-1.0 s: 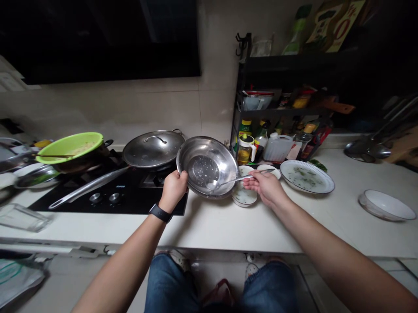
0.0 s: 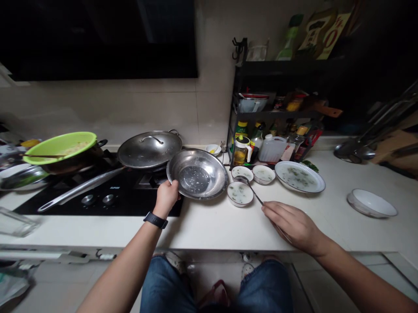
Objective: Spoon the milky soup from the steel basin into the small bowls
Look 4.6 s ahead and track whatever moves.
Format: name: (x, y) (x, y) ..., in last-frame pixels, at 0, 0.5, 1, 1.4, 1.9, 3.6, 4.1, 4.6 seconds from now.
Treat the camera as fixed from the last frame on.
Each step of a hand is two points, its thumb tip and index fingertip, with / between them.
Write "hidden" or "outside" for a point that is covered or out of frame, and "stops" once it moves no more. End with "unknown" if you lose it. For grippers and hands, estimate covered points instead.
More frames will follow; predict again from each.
steel basin: (197, 174) (200, 175) (202, 174) (203, 174) (206, 176) stops
long steel spoon: (258, 198) (258, 197) (258, 197) (258, 198) (262, 198) (276, 207) (283, 204) (301, 200)
small white bowl with dark rim: (373, 203) (373, 203) (373, 203) (373, 203) (373, 203) hidden (298, 209) (290, 201)
left hand: (177, 182)/(178, 190) (182, 185)/(182, 192) (186, 184)/(185, 190) (188, 184)/(189, 190) (190, 188)/(191, 200) (287, 202)/(275, 206) (293, 198)/(284, 204) (315, 194)/(304, 204)

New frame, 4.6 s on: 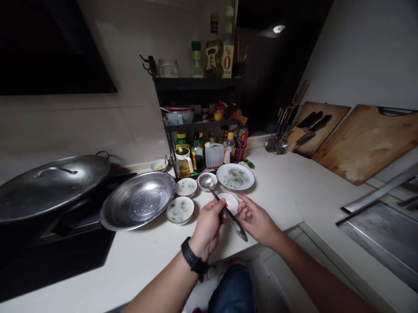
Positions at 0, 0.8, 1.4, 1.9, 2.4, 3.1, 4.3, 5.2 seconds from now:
long steel spoon: (221, 205) (256, 185) (256, 180) (259, 182) (250, 199) (250, 181) (253, 202) (253, 182)
left hand: (228, 198)/(225, 208) (257, 247)/(251, 250) (218, 216)/(212, 227) (209, 209)/(208, 220) (207, 205)/(206, 217) stops
right hand: (236, 215)/(236, 197) (260, 187)/(258, 185) (257, 174)/(261, 178) (261, 175)/(267, 178) (254, 196)/(254, 200) (252, 182)/(251, 182) (256, 201)/(256, 203) (256, 175)/(261, 180)

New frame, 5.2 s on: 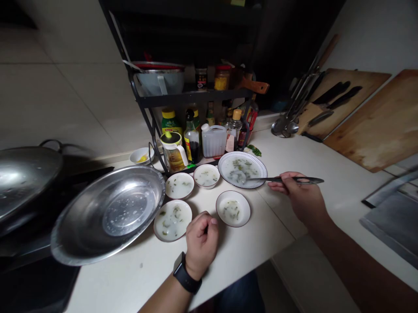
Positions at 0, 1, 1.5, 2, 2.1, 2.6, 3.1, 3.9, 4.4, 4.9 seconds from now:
long steel spoon: (273, 179) (274, 202) (281, 184) (279, 177) (280, 177) (285, 175) (279, 198) (279, 186) (276, 176) (284, 180)
right hand: (279, 171)/(283, 176) (283, 198)/(280, 200) (292, 194)/(284, 193) (283, 169)/(289, 174) (285, 168)/(292, 173) (293, 164)/(297, 170) (291, 189)/(293, 194) (289, 196)/(280, 195) (281, 168)/(286, 173) (291, 172)/(296, 175)

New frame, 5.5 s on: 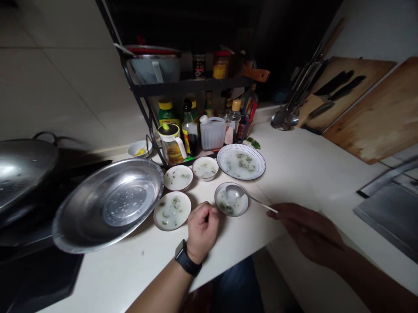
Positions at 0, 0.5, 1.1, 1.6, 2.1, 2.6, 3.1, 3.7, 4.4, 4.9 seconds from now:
long steel spoon: (271, 209) (271, 169) (272, 165) (282, 166) (275, 195) (273, 178) (268, 169) (275, 167) (275, 197) (274, 174)
right hand: (282, 217)/(274, 212) (276, 175)/(270, 176) (278, 156)/(283, 161) (289, 157)/(294, 161) (287, 190)/(285, 191) (282, 187)/(272, 184) (273, 168)/(269, 168) (285, 159)/(289, 162) (288, 191)/(283, 196) (280, 187)/(272, 184)

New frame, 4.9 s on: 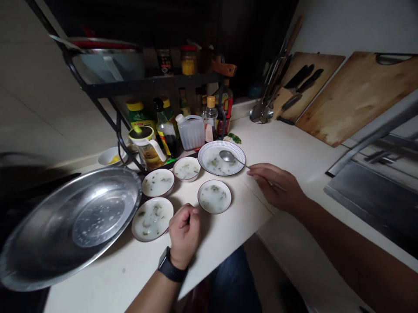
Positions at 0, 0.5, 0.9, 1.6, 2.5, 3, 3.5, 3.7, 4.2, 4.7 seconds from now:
long steel spoon: (248, 168) (243, 159) (247, 157) (251, 185) (247, 163) (250, 159) (257, 159) (255, 171) (253, 200) (250, 164)
right hand: (255, 180)/(248, 178) (247, 151)/(251, 155) (254, 147)/(259, 151) (260, 176)/(259, 182) (251, 156)/(254, 159) (256, 151)/(261, 153) (265, 148)/(267, 152) (264, 160)/(267, 164) (260, 207)/(253, 204) (254, 168)/(250, 169)

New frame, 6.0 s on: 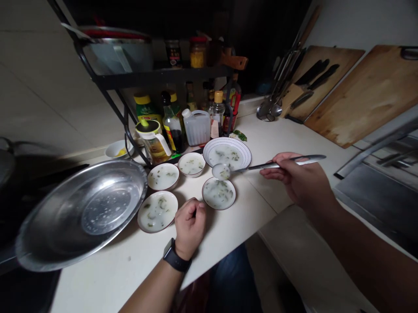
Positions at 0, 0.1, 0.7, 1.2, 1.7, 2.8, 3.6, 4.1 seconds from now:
long steel spoon: (265, 166) (262, 173) (250, 210) (241, 167) (239, 171) (236, 174) stops
small white soup bowl: (158, 211) (158, 211) (158, 211) (158, 211) (158, 211) (158, 211) (164, 209) (124, 192)
left hand: (201, 202)/(202, 217) (201, 202)/(201, 217) (200, 203)/(201, 218) (201, 203)/(200, 219) (201, 206)/(200, 222) (72, 291)/(85, 310) outside outside
right hand: (272, 155)/(276, 159) (269, 162)/(273, 166) (270, 231)/(253, 223) (251, 180)/(239, 176) (247, 182)/(238, 179) (145, 237)/(163, 190) (157, 226)/(163, 188) (112, 215)/(121, 170)

